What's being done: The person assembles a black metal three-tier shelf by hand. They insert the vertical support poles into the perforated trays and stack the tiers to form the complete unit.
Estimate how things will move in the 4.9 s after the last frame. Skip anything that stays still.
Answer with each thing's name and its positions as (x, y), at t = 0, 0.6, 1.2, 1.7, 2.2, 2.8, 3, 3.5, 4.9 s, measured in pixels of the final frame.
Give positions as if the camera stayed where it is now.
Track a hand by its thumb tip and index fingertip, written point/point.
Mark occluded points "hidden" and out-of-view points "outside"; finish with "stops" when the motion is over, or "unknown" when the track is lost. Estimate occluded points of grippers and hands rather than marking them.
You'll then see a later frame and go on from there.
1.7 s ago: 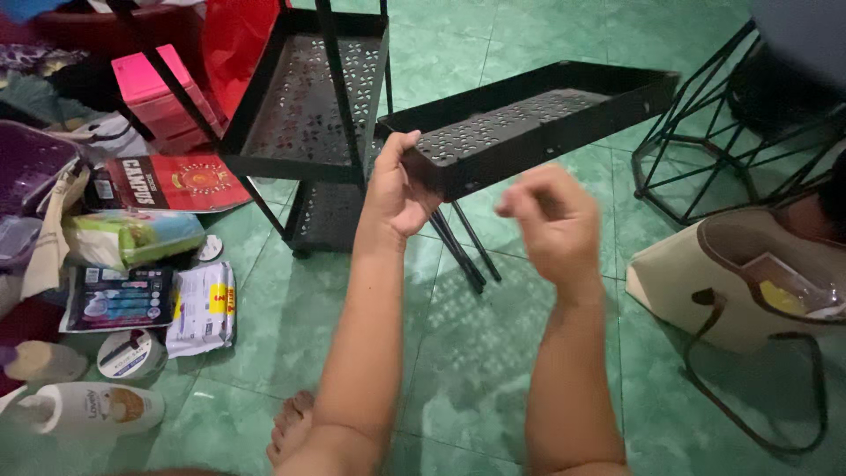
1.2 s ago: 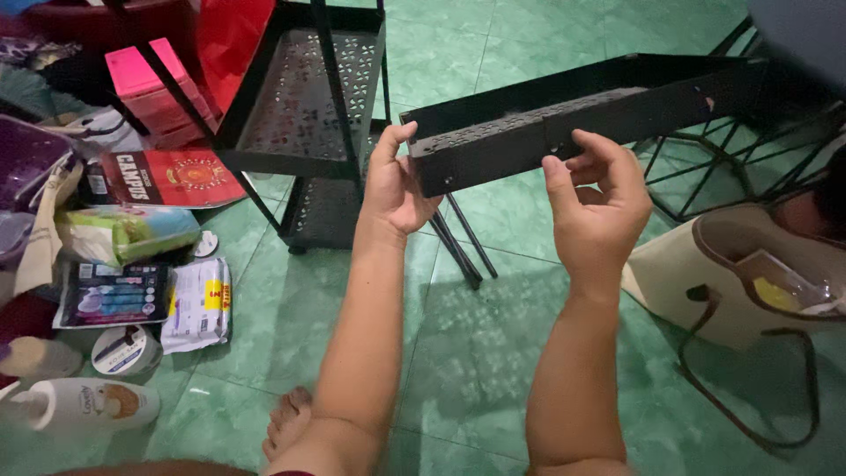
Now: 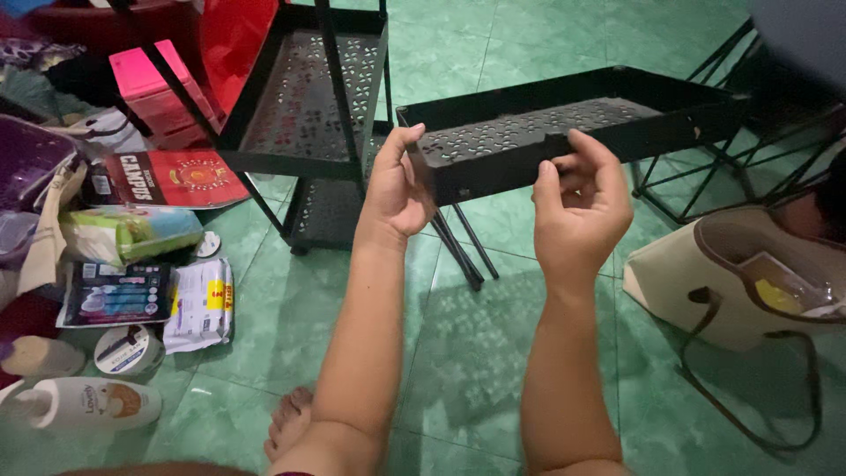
black perforated shelf tray: (562, 131) (546, 135) (566, 126) (561, 127) (551, 135) (540, 139) (539, 138) (542, 137) (545, 157)
left hand: (417, 126)/(458, 129) (404, 124)/(448, 126) (397, 117)/(434, 125) (388, 125)/(412, 128) (386, 154)/(406, 149) (389, 181)/(413, 147) (389, 181)/(413, 143) (393, 182)/(414, 144) (381, 145)/(421, 159)
right hand: (544, 164)/(571, 133) (511, 175)/(531, 138) (603, 158)/(607, 142) (638, 161)/(632, 157) (744, 182)/(704, 132) (724, 183)/(684, 136) (727, 182)/(685, 137) (727, 181)/(689, 136) (720, 191)/(682, 138)

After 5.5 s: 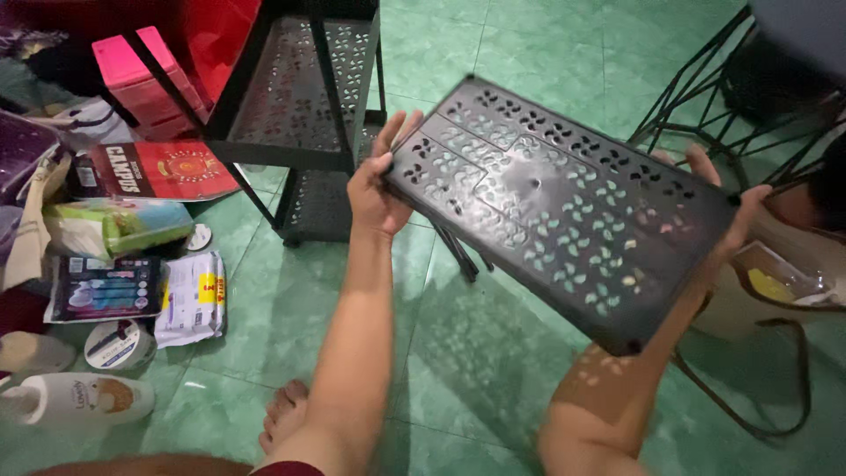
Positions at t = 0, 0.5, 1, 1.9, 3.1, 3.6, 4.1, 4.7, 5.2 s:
black perforated shelf tray: (555, 205) (544, 185) (545, 188) (539, 201) (540, 196) (538, 195) (542, 197) (541, 201) (536, 201)
left hand: (384, 157)/(405, 112) (378, 149)/(398, 93) (401, 132)/(416, 107) (411, 127)/(429, 150) (416, 136)/(419, 142) (386, 116)/(415, 143) (419, 144)/(421, 140) (422, 158)/(421, 146) (417, 158)/(413, 142)
right hand: (767, 196)/(689, 165) (748, 186)/(676, 162) (737, 191)/(689, 170) (702, 197)/(712, 162) (710, 195)/(730, 152) (710, 197)/(727, 155) (709, 197)/(724, 156) (708, 203)/(733, 153) (705, 203)/(717, 153)

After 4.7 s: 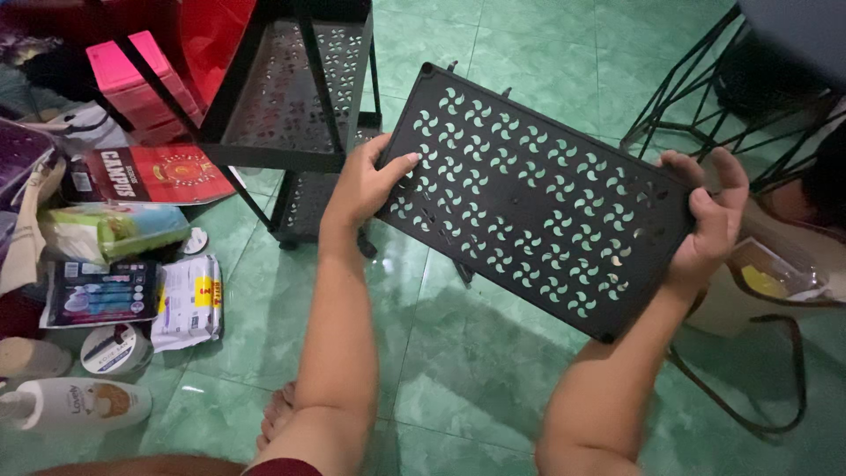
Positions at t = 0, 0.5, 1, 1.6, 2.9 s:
black perforated shelf tray: (531, 201) (526, 201) (528, 185) stops
left hand: (413, 158)/(413, 147) (409, 159)/(405, 143) (411, 156)/(398, 129) (410, 157)/(398, 124) (415, 150)/(406, 127)
right hand: (694, 202)/(718, 152) (691, 202)/(702, 152) (696, 200)/(692, 151) (691, 196)/(686, 150) (686, 197)/(684, 151)

